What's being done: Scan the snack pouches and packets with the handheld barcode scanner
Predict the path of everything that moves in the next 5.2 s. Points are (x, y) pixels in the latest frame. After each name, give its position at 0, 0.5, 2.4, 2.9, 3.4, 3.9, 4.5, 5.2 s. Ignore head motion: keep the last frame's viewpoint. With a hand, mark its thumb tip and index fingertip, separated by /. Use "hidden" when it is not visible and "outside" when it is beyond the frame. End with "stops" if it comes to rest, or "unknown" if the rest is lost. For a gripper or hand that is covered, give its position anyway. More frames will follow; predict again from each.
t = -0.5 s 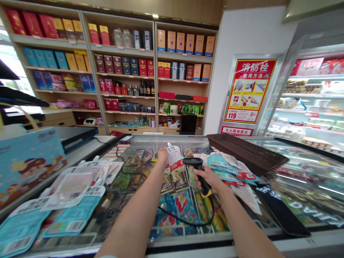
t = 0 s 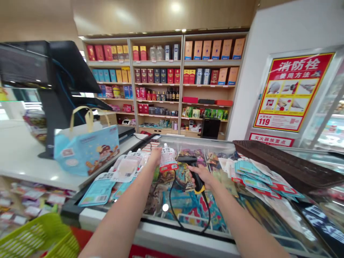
black and yellow barcode scanner: (195, 171) (149, 174) (235, 168) (236, 170) (235, 172) (234, 173) (207, 170) (160, 171)
red and white spout pouch: hidden (128, 168) (117, 175) stops
red and white spout pouch: hidden hidden hidden (219, 171) (207, 150) (206, 151) (182, 152) (141, 161)
right hand: (186, 167)/(189, 170) (139, 173)/(145, 175) (229, 162)/(230, 167) (228, 164)/(231, 171) (226, 166)/(230, 173) (225, 168)/(230, 176) (200, 165)/(203, 170) (152, 168)/(157, 170)

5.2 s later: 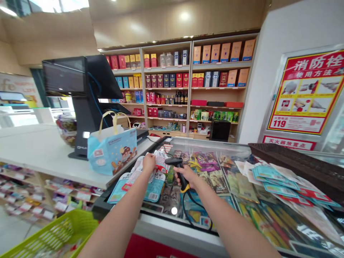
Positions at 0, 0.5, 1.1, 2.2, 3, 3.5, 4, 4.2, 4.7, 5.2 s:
black and yellow barcode scanner: (180, 171) (193, 169) (251, 169) (255, 168) (256, 169) (243, 171) (203, 169) (188, 168) (183, 167) (225, 166)
red and white spout pouch: (160, 161) (173, 166) stops
clear white snack packet: hidden hidden hidden hidden (233, 158) (225, 157) (183, 157) (165, 157) (164, 161) (168, 161)
left hand: (154, 157)/(155, 158) (168, 152)/(169, 149) unknown
right hand: (172, 168)/(176, 171) (185, 165)/(189, 168) (242, 164)/(245, 167) (248, 163)/(250, 168) (246, 164)/(250, 170) (236, 165)/(238, 171) (197, 163)/(200, 169) (182, 164)/(185, 168) (175, 165)/(179, 169) (217, 161)/(221, 166)

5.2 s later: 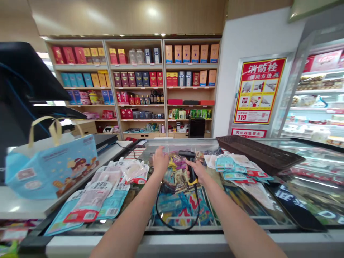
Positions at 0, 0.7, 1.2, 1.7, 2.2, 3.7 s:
black and yellow barcode scanner: (191, 164) (220, 161) (221, 161) (221, 165) (220, 166) (150, 172)
clear white snack packet: (211, 161) (212, 157) (206, 155) (202, 150) (202, 150) (129, 171)
left hand: (165, 154)/(164, 148) (211, 160)/(209, 159) (197, 155)/(199, 155) (193, 152)/(194, 152) (193, 152)/(194, 152) (125, 162)/(125, 155)
right hand: (184, 161)/(187, 165) (214, 157)/(217, 160) (215, 158)/(217, 162) (214, 161)/(217, 166) (213, 163)/(217, 169) (142, 169)/(147, 171)

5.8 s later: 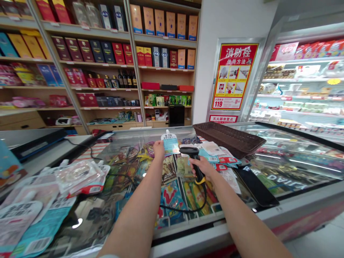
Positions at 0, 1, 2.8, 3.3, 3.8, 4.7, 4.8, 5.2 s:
black and yellow barcode scanner: (195, 162) (132, 173) (194, 152) (192, 153) (190, 157) (173, 157) (165, 159) (117, 172)
blue and white spout pouch: (170, 143) (98, 161) (56, 184) stops
clear white snack packet: hidden (180, 156) (186, 147) (172, 141) (169, 141) (151, 143) (141, 145) (85, 162)
left hand: (163, 141)/(163, 142) (92, 155)/(93, 156) (182, 148)/(182, 149) (166, 145)/(166, 146) (163, 145)/(164, 145) (145, 147)/(147, 147) (134, 149)/(136, 148) (73, 164)/(77, 161)
right hand: (187, 159)/(192, 165) (121, 168)/(127, 170) (188, 147)/(190, 151) (186, 149)/(189, 154) (181, 154)/(186, 159) (166, 155)/(170, 159) (156, 157)/(161, 161) (105, 172)/(111, 177)

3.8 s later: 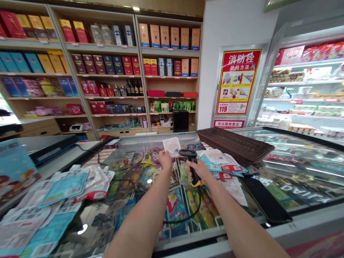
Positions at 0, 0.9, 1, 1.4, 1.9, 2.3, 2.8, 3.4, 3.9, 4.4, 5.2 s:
black and yellow barcode scanner: (192, 164) (176, 164) (167, 166) (120, 178) (105, 186) (151, 169) (196, 156) (198, 155) (198, 157) (193, 164) (187, 167)
clear white snack packet: (172, 147) (155, 149) (144, 151) (91, 168) (72, 184) (68, 180) stops
blue and white spout pouch: hidden (196, 167) (196, 167) (196, 167) (196, 167) (196, 167) (193, 164) (189, 161) (185, 158) (164, 151) (160, 152)
left hand: (167, 151)/(167, 152) (149, 153)/(150, 153) (138, 155)/(140, 154) (82, 169)/(86, 166) (56, 181)/(60, 170) (130, 162)/(131, 155) (192, 160)/(189, 160) (191, 159)/(191, 156) (182, 147)/(180, 151) (158, 142)/(156, 144) (156, 145)/(155, 147)
right hand: (184, 161)/(189, 166) (168, 161)/(173, 166) (159, 163)/(164, 168) (110, 178)/(115, 182) (92, 185)/(100, 189) (142, 167)/(147, 173) (189, 152)/(193, 158) (192, 152)/(195, 157) (191, 154)/(194, 158) (186, 164)/(190, 165) (180, 164)/(181, 164)

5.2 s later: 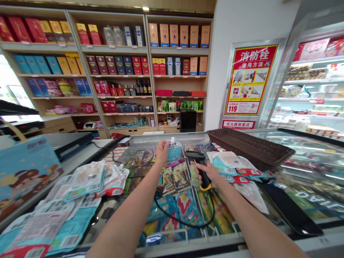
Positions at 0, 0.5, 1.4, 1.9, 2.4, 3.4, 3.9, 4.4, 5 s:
black and yellow barcode scanner: (202, 168) (200, 170) (200, 172) (176, 171) (124, 186) (190, 163) (212, 156) (211, 156) (208, 164)
blue and white spout pouch: (173, 151) (171, 155) (170, 154) (147, 157) (83, 181) (73, 219) stops
blue and white spout pouch: hidden hidden (223, 167) (223, 167) (223, 167) (223, 167) (211, 159) (201, 151) (183, 144)
left hand: (169, 144)/(167, 146) (169, 151)/(169, 152) (166, 149)/(167, 151) (146, 150)/(147, 153) (74, 176)/(80, 173) (181, 161)/(180, 158) unknown
right hand: (194, 165)/(195, 165) (193, 168)/(196, 171) (192, 169)/(196, 174) (167, 168)/(172, 171) (113, 183)/(119, 186) (182, 159)/(186, 163) (205, 151)/(207, 156) (205, 152)/(207, 156) (199, 160)/(203, 163)

